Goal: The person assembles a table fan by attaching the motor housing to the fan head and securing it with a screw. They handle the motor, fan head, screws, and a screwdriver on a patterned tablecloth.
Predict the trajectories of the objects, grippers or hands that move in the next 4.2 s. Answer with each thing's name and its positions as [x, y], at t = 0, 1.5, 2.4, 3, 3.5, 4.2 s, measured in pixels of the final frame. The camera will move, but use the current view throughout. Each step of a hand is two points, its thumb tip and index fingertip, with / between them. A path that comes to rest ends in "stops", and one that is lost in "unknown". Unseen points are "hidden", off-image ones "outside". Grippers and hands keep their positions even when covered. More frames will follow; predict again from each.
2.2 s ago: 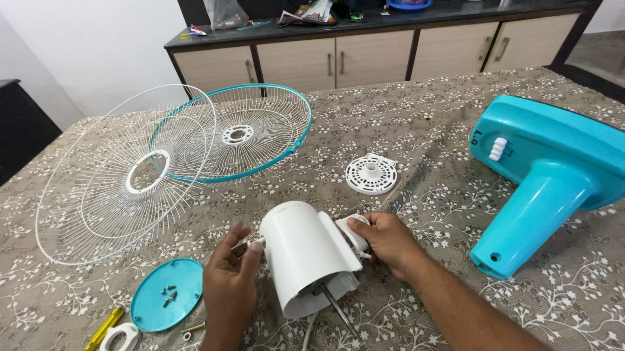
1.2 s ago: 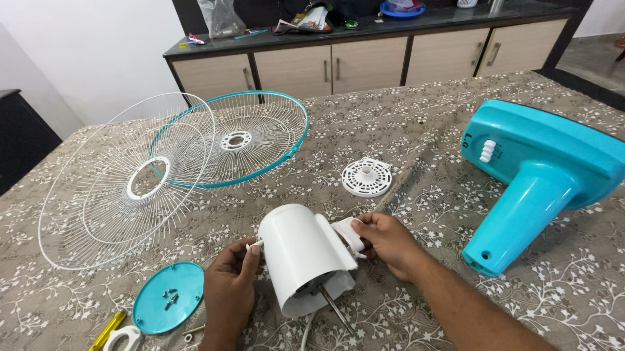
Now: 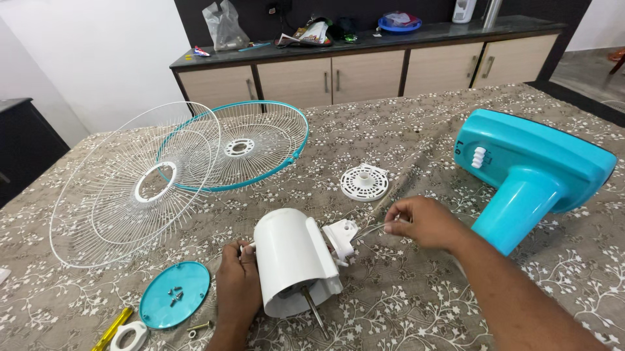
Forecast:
white fan motor housing with cable: [296, 261] [304, 260] [304, 257] [290, 262] [270, 264] [283, 259]
left hand: [246, 245]/[249, 249] [254, 247]/[242, 237] [299, 268]/[269, 234] [271, 282]/[272, 254] [266, 287]/[235, 265] [281, 287]/[256, 254]
right hand: [385, 231]/[388, 227] [321, 312]/[323, 334] [310, 314]/[316, 327] [325, 304]/[344, 308] [307, 303]/[303, 264] [314, 284]/[324, 276]

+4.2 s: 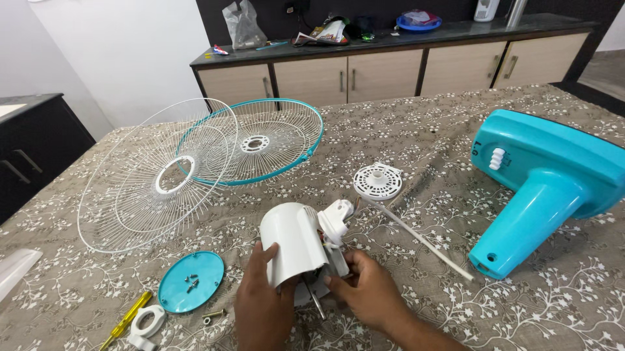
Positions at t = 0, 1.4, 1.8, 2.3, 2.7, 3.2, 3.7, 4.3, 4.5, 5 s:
white fan motor housing with cable: [298, 250] [327, 238] [327, 238] [327, 238] [327, 238] [327, 238] [327, 238] [329, 237] [318, 238] [305, 240]
white perforated round motor cover: [378, 181] [374, 176] [375, 179] [399, 163] [405, 221] [367, 305] [380, 328] [429, 266] [413, 276] [320, 332]
left hand: [294, 277]/[272, 244] [285, 256]/[271, 249] [286, 255]/[272, 250] [284, 256]/[273, 250] [272, 247]/[269, 248] [319, 284]/[294, 266] [349, 324]/[343, 290] [345, 302]/[348, 288] [317, 282]/[324, 276] [309, 285]/[310, 266]
right hand: [327, 276]/[336, 270] [371, 206]/[379, 184] [373, 198]/[398, 176] [387, 184]/[417, 157] [394, 258]/[410, 209] [358, 344]/[377, 265] [387, 303]/[381, 268] [441, 260]/[425, 247] [431, 266]/[415, 248] [333, 330]/[339, 304]

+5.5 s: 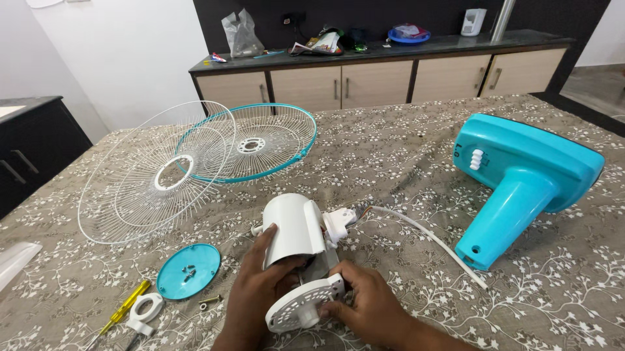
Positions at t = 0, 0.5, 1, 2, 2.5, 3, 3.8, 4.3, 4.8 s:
white fan motor housing with cable: [297, 232] [297, 232] [304, 232] [301, 225] [317, 210] [318, 209] [318, 216] stops
white perforated round motor cover: [305, 305] [309, 301] [311, 281] [301, 257] [334, 233] [328, 243] [336, 251] [338, 257] [337, 257]
left hand: [297, 280]/[301, 256] [297, 279]/[303, 257] [281, 279]/[295, 267] [292, 267]/[274, 231] [311, 244]/[299, 233] [299, 237]/[297, 225] [308, 244]/[306, 234] [319, 243]/[315, 225] [329, 225]/[307, 203]
right hand: [317, 309]/[329, 288] [321, 310]/[334, 285] [322, 286]/[334, 262] [335, 254]/[356, 232] [344, 257]/[358, 212] [354, 252]/[353, 225] [361, 241]/[351, 226] [359, 242]/[348, 231] [355, 246]/[346, 232]

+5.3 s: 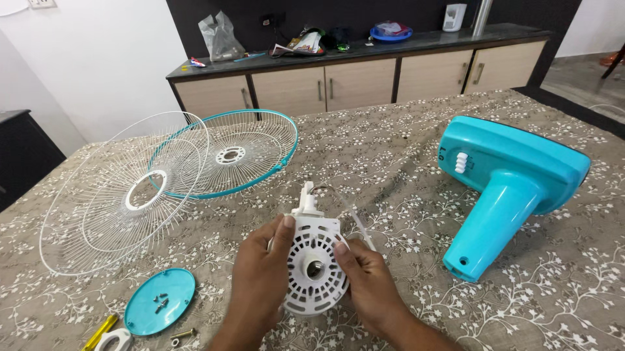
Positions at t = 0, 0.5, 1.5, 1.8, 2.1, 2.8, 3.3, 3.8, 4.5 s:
white fan motor housing with cable: [309, 244] [299, 253] [314, 247] [312, 247] [313, 248] [315, 247] [313, 239] [312, 244] [310, 246]
white perforated round motor cover: [313, 265] [298, 247] [312, 210] [310, 209] [311, 212] [315, 211] [316, 204] [311, 211] [309, 213]
left hand: [287, 220]/[308, 225] [263, 227]/[275, 214] [321, 248]/[299, 219] [323, 248]/[297, 218] [322, 252]/[302, 225] [331, 254]/[305, 226] [324, 246]/[290, 194] [320, 251]/[283, 190] [308, 243]/[256, 184]
right hand: [340, 247]/[323, 257] [324, 224]/[323, 207] [332, 240]/[329, 207] [328, 243]/[327, 210] [334, 244]/[329, 211] [332, 252]/[329, 196] [328, 241]/[327, 191] [335, 248]/[324, 187] [323, 249]/[321, 198]

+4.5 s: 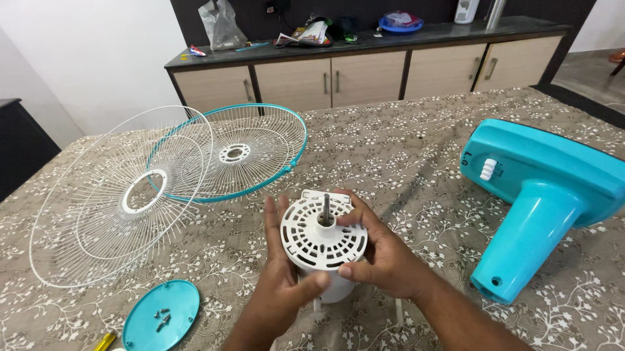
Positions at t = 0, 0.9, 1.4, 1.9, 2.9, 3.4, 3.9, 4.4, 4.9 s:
white fan motor housing with cable: [326, 267] [326, 271] [330, 269] [331, 279] [320, 281] [313, 273] stops
white perforated round motor cover: [324, 230] [327, 248] [334, 261] [350, 314] [329, 312] [322, 302] [322, 303] [321, 305] [319, 308]
left hand: [326, 269]/[265, 196] [279, 232]/[300, 218] [286, 244]/[289, 214] [311, 262]/[320, 251] [295, 259]/[305, 256] [284, 252]/[296, 255] [271, 256]/[295, 247] [286, 258]/[295, 247] [291, 262]/[295, 248]
right hand: [341, 271]/[336, 209] [362, 239]/[347, 214] [364, 248]/[348, 217] [372, 276]/[345, 246] [363, 257]/[327, 253] [359, 243]/[325, 242] [339, 247]/[326, 242] [340, 246]/[326, 243] [336, 253]/[325, 247]

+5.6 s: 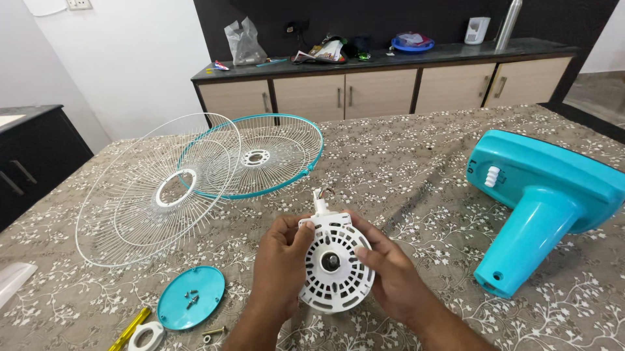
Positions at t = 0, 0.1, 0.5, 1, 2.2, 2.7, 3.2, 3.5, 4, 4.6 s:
white fan motor housing with cable: [329, 253] [329, 254] [330, 256] [333, 255] [343, 251] [344, 250] [343, 251] [346, 254] [358, 243] [362, 243]
white perforated round motor cover: [333, 263] [332, 263] [334, 262] [336, 261] [352, 266] [361, 272] [357, 271] [360, 275] [382, 286] [389, 291]
left hand: [308, 222]/[314, 223] [309, 224]/[314, 225] [308, 224]/[313, 225] [309, 255]/[315, 227] [318, 271]/[322, 233] [321, 262]/[327, 248] [325, 245]/[318, 233] [333, 242]/[338, 225] [358, 255]/[345, 223] [373, 273]/[353, 223]
right hand: [359, 250]/[347, 219] [355, 270]/[349, 220] [353, 264]/[347, 219] [357, 263]/[351, 218] [373, 269]/[365, 223] [373, 249]/[365, 232] [367, 252]/[362, 223] [368, 257]/[363, 229] [375, 252]/[378, 241] [369, 253]/[383, 239]

